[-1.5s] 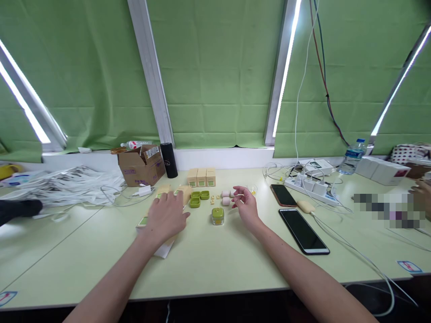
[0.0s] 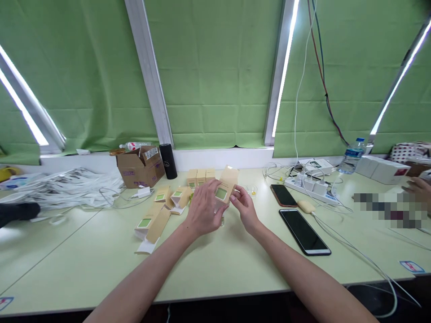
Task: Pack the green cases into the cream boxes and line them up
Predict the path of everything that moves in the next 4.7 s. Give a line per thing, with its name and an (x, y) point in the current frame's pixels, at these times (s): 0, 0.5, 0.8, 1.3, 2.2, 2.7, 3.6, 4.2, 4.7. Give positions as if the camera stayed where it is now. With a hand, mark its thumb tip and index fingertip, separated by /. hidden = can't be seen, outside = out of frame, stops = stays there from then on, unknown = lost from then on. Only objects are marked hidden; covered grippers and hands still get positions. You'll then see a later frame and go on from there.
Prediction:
cream cardboard box with green label: (226, 188) (229, 189) (222, 204) (223, 208) (215, 192) (220, 191) stops
left hand: (224, 203)/(222, 183) (220, 202)/(216, 183) (213, 205)/(217, 191) (210, 205)/(217, 200) (211, 194)/(204, 188) (216, 202)/(210, 187) (217, 201)/(214, 191) stops
right hand: (230, 195)/(230, 187) (227, 199)/(230, 188) (227, 208)/(226, 194) (231, 205)/(231, 190) (226, 208)/(222, 192) (228, 201)/(227, 187) (225, 205)/(223, 191) (225, 202)/(223, 191) (226, 200)/(224, 190)

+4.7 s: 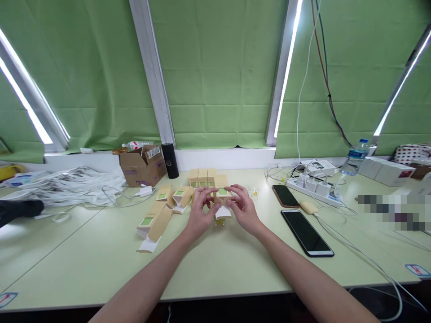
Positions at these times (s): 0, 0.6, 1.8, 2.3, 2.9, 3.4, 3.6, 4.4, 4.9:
cream cardboard box with green label: (223, 191) (223, 189) (219, 195) (221, 193) (220, 193) (219, 193) (217, 186) (204, 189) (207, 208)
green case with clear base: (220, 221) (220, 221) (220, 221) (220, 221) (220, 221) (220, 221) (220, 221) (220, 221) (224, 213)
left hand: (219, 203)/(218, 191) (224, 210)/(218, 188) (217, 202)/(212, 192) (220, 203)/(216, 191) (219, 201)/(214, 193) (217, 202)/(215, 192) (217, 201)/(214, 188) (206, 188)/(199, 181) (207, 211)/(206, 198)
right hand: (228, 200)/(226, 189) (228, 199)/(226, 188) (224, 208)/(223, 192) (225, 204)/(224, 190) (226, 202)/(223, 191) (225, 204)/(222, 191) (223, 208)/(219, 192) (224, 212)/(219, 206) (226, 219)/(223, 208)

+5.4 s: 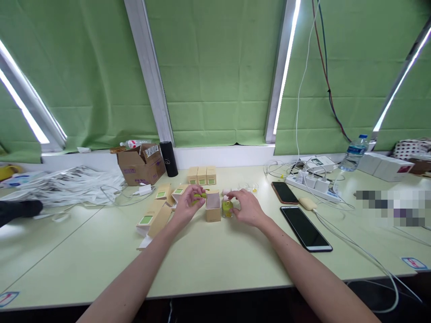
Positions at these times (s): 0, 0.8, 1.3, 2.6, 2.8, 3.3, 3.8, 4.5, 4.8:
cream cardboard box with green label: (213, 210) (213, 210) (216, 213) (218, 216) stops
green case with clear base: (227, 208) (228, 205) (233, 186) (218, 205) (218, 207) (218, 210) stops
left hand: (207, 200)/(203, 197) (209, 201)/(210, 191) (210, 202)/(212, 191) (212, 204)/(214, 191) (212, 205)/(214, 190) (213, 207)/(216, 191) (213, 206)/(216, 191) stops
right hand: (233, 210)/(227, 199) (233, 209)/(228, 199) (236, 189)/(240, 181) (225, 212)/(220, 203) (223, 212)/(218, 206) (221, 205)/(219, 208) (220, 206)/(218, 208) (228, 197)/(229, 196) (225, 202)/(226, 196)

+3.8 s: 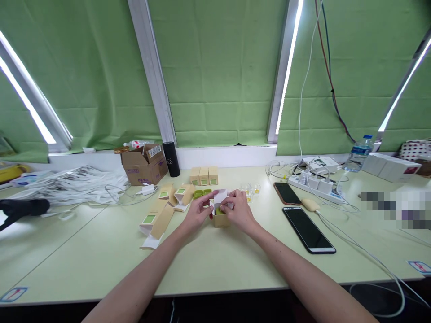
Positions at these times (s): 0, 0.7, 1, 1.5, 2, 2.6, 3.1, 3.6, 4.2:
left hand: (215, 206)/(218, 191) (214, 206)/(217, 193) (213, 204)/(216, 193) (218, 207)/(215, 195) (217, 208)/(215, 197) (218, 207)/(213, 200) (216, 209)/(216, 207) (212, 208)/(214, 207) (213, 211)/(213, 214)
right hand: (222, 206)/(220, 209) (230, 197)/(231, 196) (227, 202)/(229, 196) (223, 204)/(226, 198) (221, 207)/(224, 200) (222, 207)/(223, 200) (226, 206)/(224, 203) (225, 210)/(225, 210) (227, 212)/(226, 214)

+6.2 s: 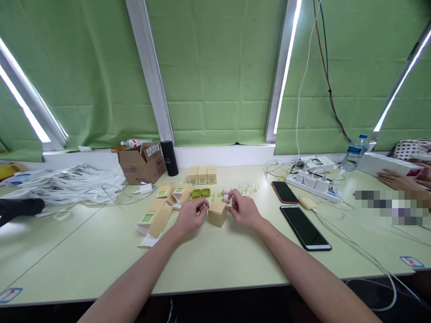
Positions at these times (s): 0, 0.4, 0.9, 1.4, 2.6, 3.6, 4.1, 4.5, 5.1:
cream cardboard box with green label: (217, 214) (218, 212) (218, 209) (219, 209) (218, 209) (223, 179) (222, 177) (221, 175) (219, 173)
left hand: (206, 210)/(208, 212) (205, 208)/(210, 203) (210, 213)/(209, 217) (204, 213)/(207, 215) (203, 205)/(205, 208) (203, 208)/(207, 209) stops
right hand: (229, 209)/(229, 202) (227, 217)/(228, 205) (231, 206)/(228, 201) (236, 215)/(232, 212) (224, 215)/(215, 199) (228, 181)/(226, 172) (227, 186)/(224, 181) (227, 183)/(223, 180) (230, 181)/(225, 177)

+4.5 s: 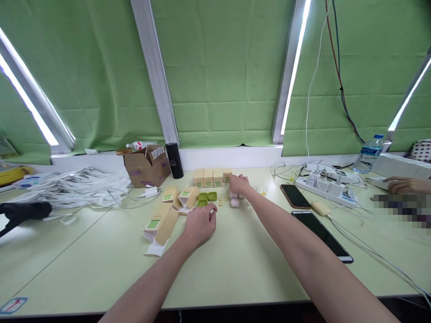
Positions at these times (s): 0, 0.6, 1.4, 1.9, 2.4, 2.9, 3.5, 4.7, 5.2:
green case lid: hidden hidden (203, 204) (204, 204) (217, 203) (228, 204) (225, 203) (227, 208) (215, 197)
left hand: (212, 213)/(215, 214) (212, 215)/(216, 216) (197, 210)/(198, 206) (199, 210)/(201, 209) (210, 210)/(212, 214) (215, 209)/(220, 199) (220, 207)/(222, 198) (221, 212)/(231, 200) (217, 204)/(214, 190)
right hand: (233, 186)/(229, 182) (237, 184)/(231, 179) (228, 225)/(226, 224) (226, 224)/(224, 221) (230, 215)/(227, 202) (231, 212)/(228, 199) (230, 211)/(231, 196) (227, 211)/(229, 201) (231, 210)/(225, 207)

